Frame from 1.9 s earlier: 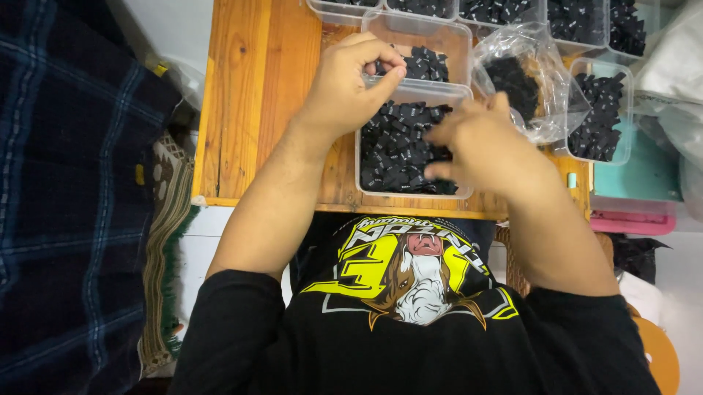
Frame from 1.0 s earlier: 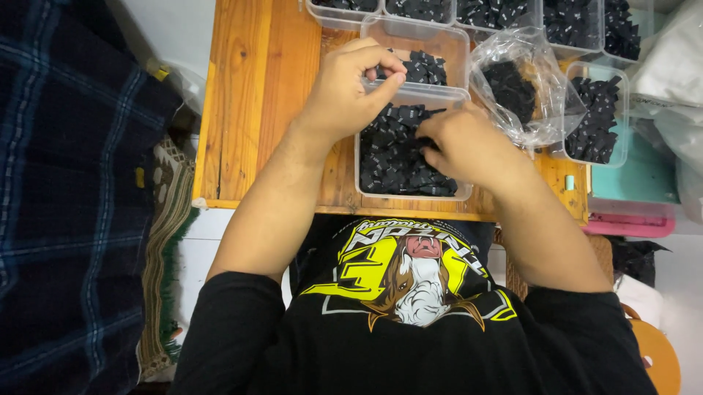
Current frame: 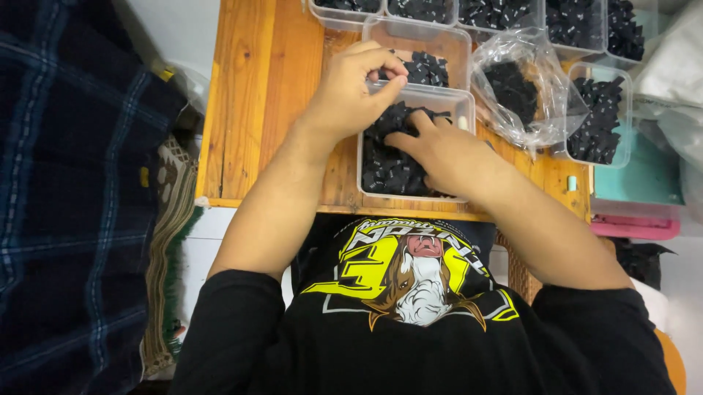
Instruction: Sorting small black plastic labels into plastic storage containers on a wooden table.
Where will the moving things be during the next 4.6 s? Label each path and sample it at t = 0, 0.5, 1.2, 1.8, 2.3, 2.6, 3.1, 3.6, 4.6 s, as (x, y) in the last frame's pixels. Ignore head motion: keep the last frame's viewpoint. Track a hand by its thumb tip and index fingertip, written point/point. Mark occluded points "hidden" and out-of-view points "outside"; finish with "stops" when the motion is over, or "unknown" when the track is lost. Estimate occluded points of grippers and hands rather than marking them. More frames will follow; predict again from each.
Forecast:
left hand: (399, 79)/(405, 79) (399, 78)/(402, 77) (397, 74)/(402, 75) (399, 76)/(403, 76) (416, 108)/(417, 103) (413, 102)/(408, 103) (416, 111)/(411, 107) (414, 98)/(412, 101) (411, 87)/(408, 88)
right hand: (436, 172)/(388, 140) (413, 145)/(393, 119) (422, 133)/(425, 127) (418, 128)/(414, 122) (424, 111)/(423, 88) (422, 111)/(423, 94) (425, 105)/(431, 107) (418, 113)/(426, 116) (424, 98)/(428, 89)

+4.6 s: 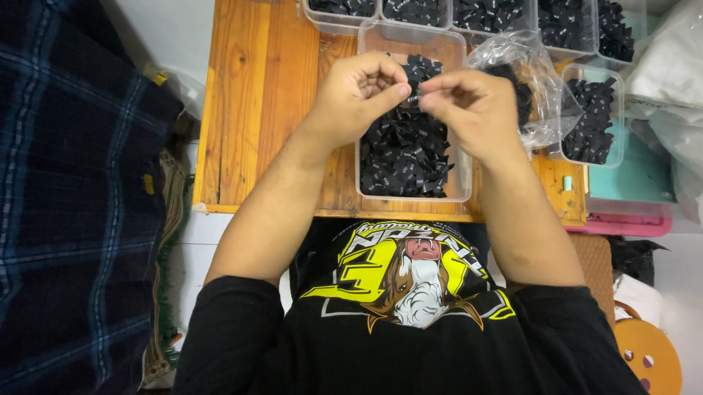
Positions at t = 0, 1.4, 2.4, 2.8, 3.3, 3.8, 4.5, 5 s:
small black label: (414, 95) (513, 124) (519, 132) (512, 132) (462, 83) (442, 60) hidden hidden
thread snips with a dark purple handle: hidden (537, 147) (541, 145) (536, 148) (504, 173) (493, 170) stops
left hand: (411, 89)/(408, 90) (520, 115)/(520, 120) (524, 123)/(529, 129) (516, 123)/(519, 129) (461, 78)/(464, 79) (437, 54)/(436, 63) (414, 140)/(423, 139) (404, 157)/(404, 153)
right hand: (424, 100)/(427, 91) (534, 157)/(533, 139) (533, 142)/(526, 134) (525, 144)/(520, 134) (493, 172)/(503, 156) (484, 172)/(492, 155) stops

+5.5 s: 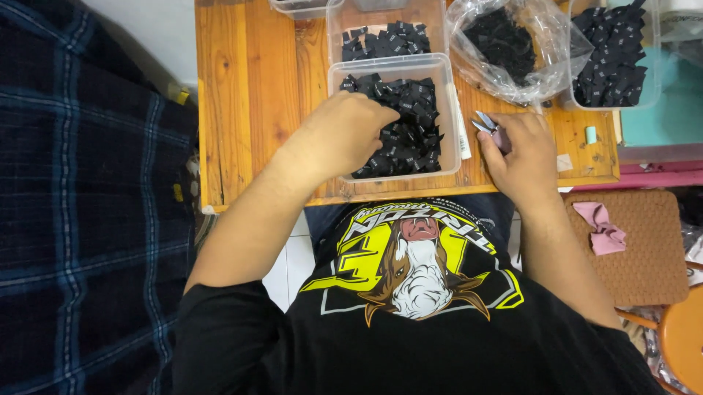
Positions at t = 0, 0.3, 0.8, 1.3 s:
small black label: hidden hidden (357, 79) (373, 34)
left hand: (376, 140)/(388, 127) (379, 134)/(380, 129) (383, 86)/(391, 80) (386, 38)/(393, 21)

